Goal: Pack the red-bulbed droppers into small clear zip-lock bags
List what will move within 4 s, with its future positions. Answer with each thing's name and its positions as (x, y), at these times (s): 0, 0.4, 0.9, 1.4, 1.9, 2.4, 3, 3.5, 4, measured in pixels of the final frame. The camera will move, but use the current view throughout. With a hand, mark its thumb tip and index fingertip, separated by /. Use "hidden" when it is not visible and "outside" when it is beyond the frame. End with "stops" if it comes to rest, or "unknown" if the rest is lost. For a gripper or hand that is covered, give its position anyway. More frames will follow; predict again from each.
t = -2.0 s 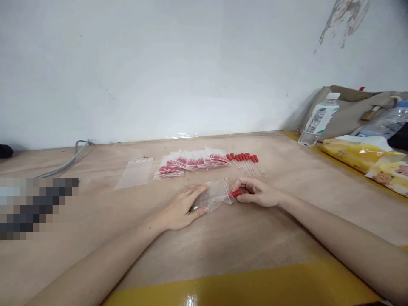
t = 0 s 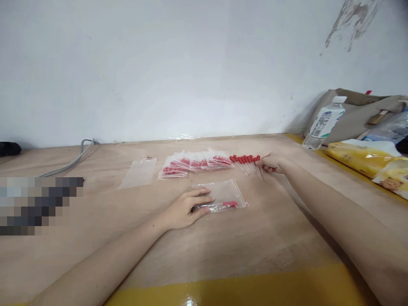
red-bulbed dropper: hidden (267, 168) (260, 174) (233, 190) (220, 200) stops
red-bulbed dropper: (263, 168) (263, 168) (263, 168) (263, 168) (263, 168) (261, 168) (254, 172) (233, 189) (222, 195)
left hand: (209, 210)/(216, 199) (209, 210)/(216, 198) (209, 210)/(215, 196) (209, 210)/(214, 192) (210, 209)/(215, 192) (209, 209)/(216, 196) (209, 210)/(214, 193) (209, 210)/(213, 189) (210, 209)/(214, 189)

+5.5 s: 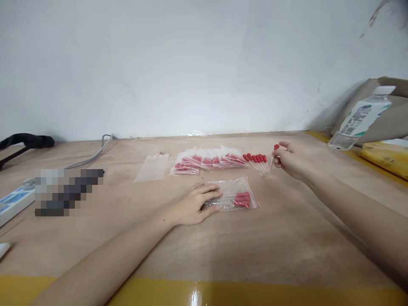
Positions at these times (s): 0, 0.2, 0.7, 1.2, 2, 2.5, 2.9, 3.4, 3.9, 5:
clear zip-lock bag: (229, 195) (227, 194) (228, 193) (227, 194) (229, 193) (229, 192) (228, 192) (228, 193) (228, 193) (228, 164)
red-bulbed dropper: (273, 158) (265, 171) (238, 186) (225, 192) (224, 192) (224, 192) (224, 192) hidden hidden hidden
red-bulbed dropper: (267, 165) (267, 165) (267, 165) (267, 165) (265, 160) (260, 172) (246, 181) (228, 188) hidden hidden
left hand: (218, 209)/(224, 193) (216, 209)/(222, 193) (217, 208)/(222, 188) (216, 207)/(223, 188) (216, 208)/(222, 190) (216, 208)/(222, 189) (217, 207)/(222, 187) (217, 207)/(223, 186) (216, 208)/(222, 187) (169, 165)/(167, 159)
right hand: (269, 152)/(275, 147) (265, 164)/(275, 157) (250, 183)/(253, 182) (241, 188)/(244, 192) (259, 159)/(266, 155) (258, 168)/(270, 164) (257, 172)/(259, 172) (241, 182)/(244, 182) (237, 182)/(236, 186) (239, 148)/(239, 152)

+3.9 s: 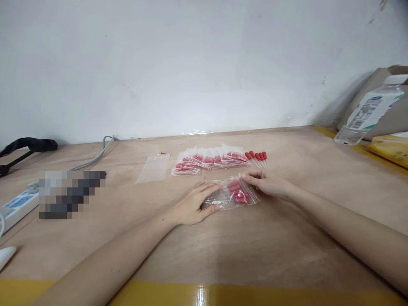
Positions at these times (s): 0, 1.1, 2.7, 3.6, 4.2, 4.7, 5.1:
clear zip-lock bag: (231, 193) (230, 163) (209, 156) stops
clear zip-lock bag: (154, 168) (151, 169) (231, 195) stops
red-bulbed dropper: (266, 162) hidden (270, 156) (242, 188) (231, 192) (229, 201) (229, 201)
left hand: (219, 208)/(224, 186) (170, 165)/(168, 160) (226, 206)/(231, 191) (226, 205)/(229, 184) (226, 204)/(228, 185) (221, 208)/(229, 196) (221, 207)/(229, 198)
right hand: (240, 182)/(239, 186) (242, 146)/(241, 151) (269, 148)/(272, 148) (250, 192)/(253, 188) (243, 194)/(247, 192) (247, 188)/(246, 187) (246, 178)/(246, 183)

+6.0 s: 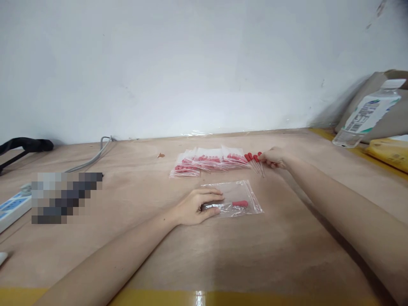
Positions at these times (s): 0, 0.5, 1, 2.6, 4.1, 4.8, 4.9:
red-bulbed dropper: (260, 164) (267, 177) (246, 196) (228, 202) hidden hidden hidden
red-bulbed dropper: (263, 165) (268, 164) (268, 164) (322, 188) (227, 197) hidden hidden
red-bulbed dropper: (254, 162) (254, 162) (254, 162) (254, 162) (254, 162) (256, 160) (261, 157)
left hand: (220, 211)/(227, 199) (220, 209)/(228, 197) (221, 209)/(227, 188) (221, 209)/(227, 196) (220, 208)/(226, 188) (219, 205)/(226, 194) (219, 205)/(226, 194)
right hand: (257, 159)/(263, 155) (268, 170)/(275, 164) (254, 198)/(256, 195) (310, 172)/(318, 175) (246, 195)/(243, 193) (253, 159)/(255, 158) (259, 156)/(259, 149)

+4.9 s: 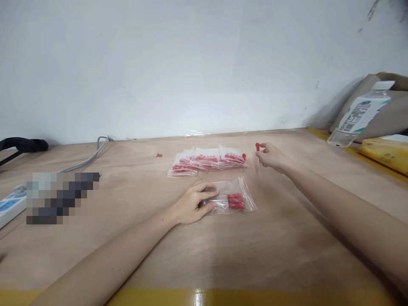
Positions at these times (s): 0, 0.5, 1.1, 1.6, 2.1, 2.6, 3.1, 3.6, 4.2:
red-bulbed dropper: (258, 156) (257, 178) (241, 191) (226, 191) (224, 191) (224, 191) (224, 191) hidden hidden
red-bulbed dropper: (244, 162) (244, 162) (244, 162) (244, 162) (245, 162) (263, 164) (245, 179) (231, 188) hidden
right hand: (256, 156)/(256, 149) (255, 175)/(266, 167) (251, 189)/(248, 179) (244, 188)/(244, 177) (245, 156)/(248, 159) (268, 149)/(272, 149) (257, 172)/(262, 172) (243, 185)/(241, 184) (241, 183)/(235, 188)

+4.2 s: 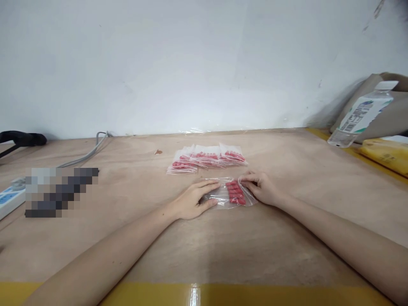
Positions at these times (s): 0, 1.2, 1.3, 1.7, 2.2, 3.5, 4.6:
clear zip-lock bag: (228, 193) (217, 172) (215, 175) (211, 181) (215, 179) (209, 180) (212, 181)
stack of bagged droppers: (183, 166) (185, 155) stops
left hand: (217, 201)/(224, 185) (207, 167)/(209, 163) (208, 178)/(211, 170) (208, 197)/(216, 190) (217, 195)/(220, 189) (198, 192)/(199, 192) (193, 189)/(192, 181)
right hand: (241, 181)/(235, 185) (232, 176)/(224, 177) (231, 181)/(223, 183) (231, 190)/(228, 192) (228, 188)/(229, 191) (228, 190)/(228, 193) (230, 195)/(229, 190)

